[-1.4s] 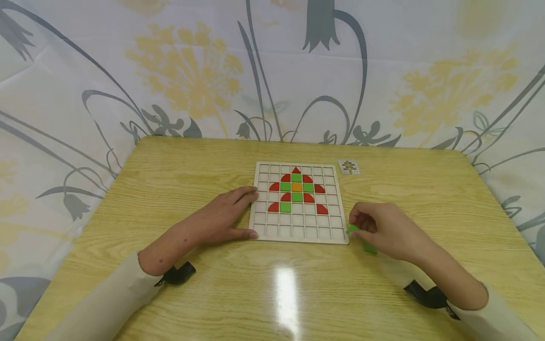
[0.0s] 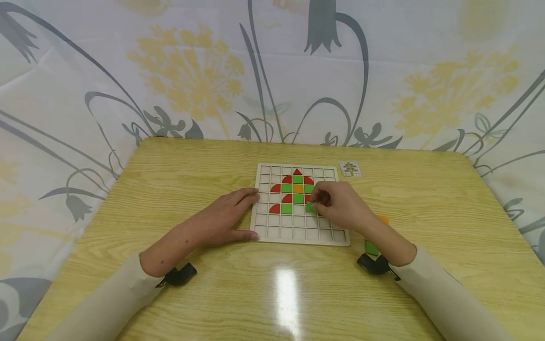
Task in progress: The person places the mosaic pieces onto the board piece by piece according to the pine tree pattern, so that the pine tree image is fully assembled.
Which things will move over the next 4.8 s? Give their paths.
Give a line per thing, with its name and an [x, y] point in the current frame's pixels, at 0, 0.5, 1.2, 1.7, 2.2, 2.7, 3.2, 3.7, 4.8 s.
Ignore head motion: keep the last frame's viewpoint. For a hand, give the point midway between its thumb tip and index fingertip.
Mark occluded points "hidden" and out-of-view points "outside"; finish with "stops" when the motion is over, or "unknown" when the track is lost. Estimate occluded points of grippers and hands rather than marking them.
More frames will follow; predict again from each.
orange square tile: [384, 220] [384, 220] hidden hidden hidden [383, 220] [384, 222] [378, 219] [317, 210]
right hand: [314, 206] [314, 208] [324, 208] [348, 216] [366, 221] [379, 220] [381, 223] [375, 218] [318, 209]

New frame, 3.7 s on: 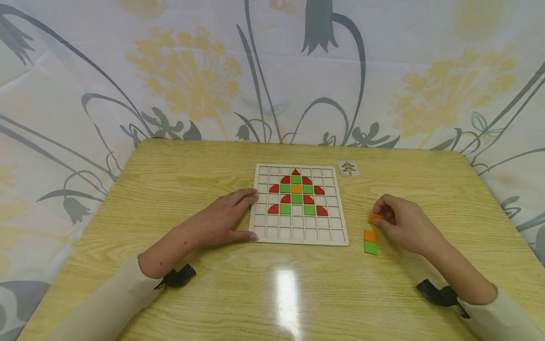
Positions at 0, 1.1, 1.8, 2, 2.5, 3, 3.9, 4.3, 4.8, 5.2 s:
orange square tile: [376, 219] [315, 210] [297, 207] stops
right hand: [373, 217] [317, 209] [300, 205] [300, 207] [300, 208] [322, 209] [363, 241] [363, 248] [368, 247] [371, 247]

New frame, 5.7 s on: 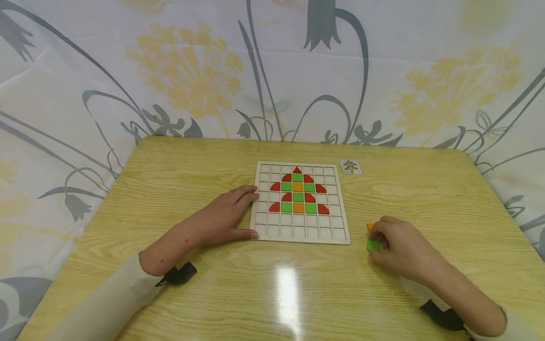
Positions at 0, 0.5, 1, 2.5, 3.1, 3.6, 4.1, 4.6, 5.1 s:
green square tile: [374, 244] [364, 246] [334, 234] [300, 218] stops
right hand: [371, 246] [363, 246] [334, 235] [300, 219] [307, 220] [302, 221] [337, 220] [372, 225] [372, 234]

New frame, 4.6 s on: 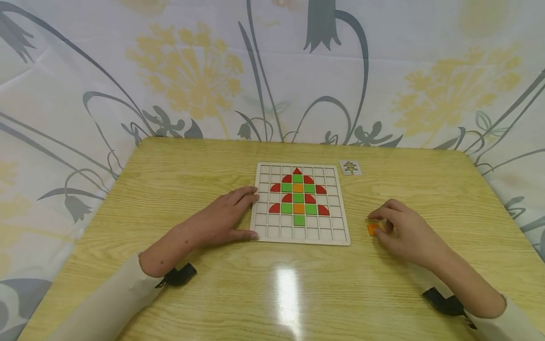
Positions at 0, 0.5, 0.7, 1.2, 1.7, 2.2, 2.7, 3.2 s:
orange square tile: [374, 229] [374, 233] [374, 233] [370, 231] [338, 228] [310, 228] [299, 231] [299, 233]
right hand: [372, 226] [373, 235] [373, 235] [370, 229] [339, 228] [312, 227] [302, 228] [303, 232]

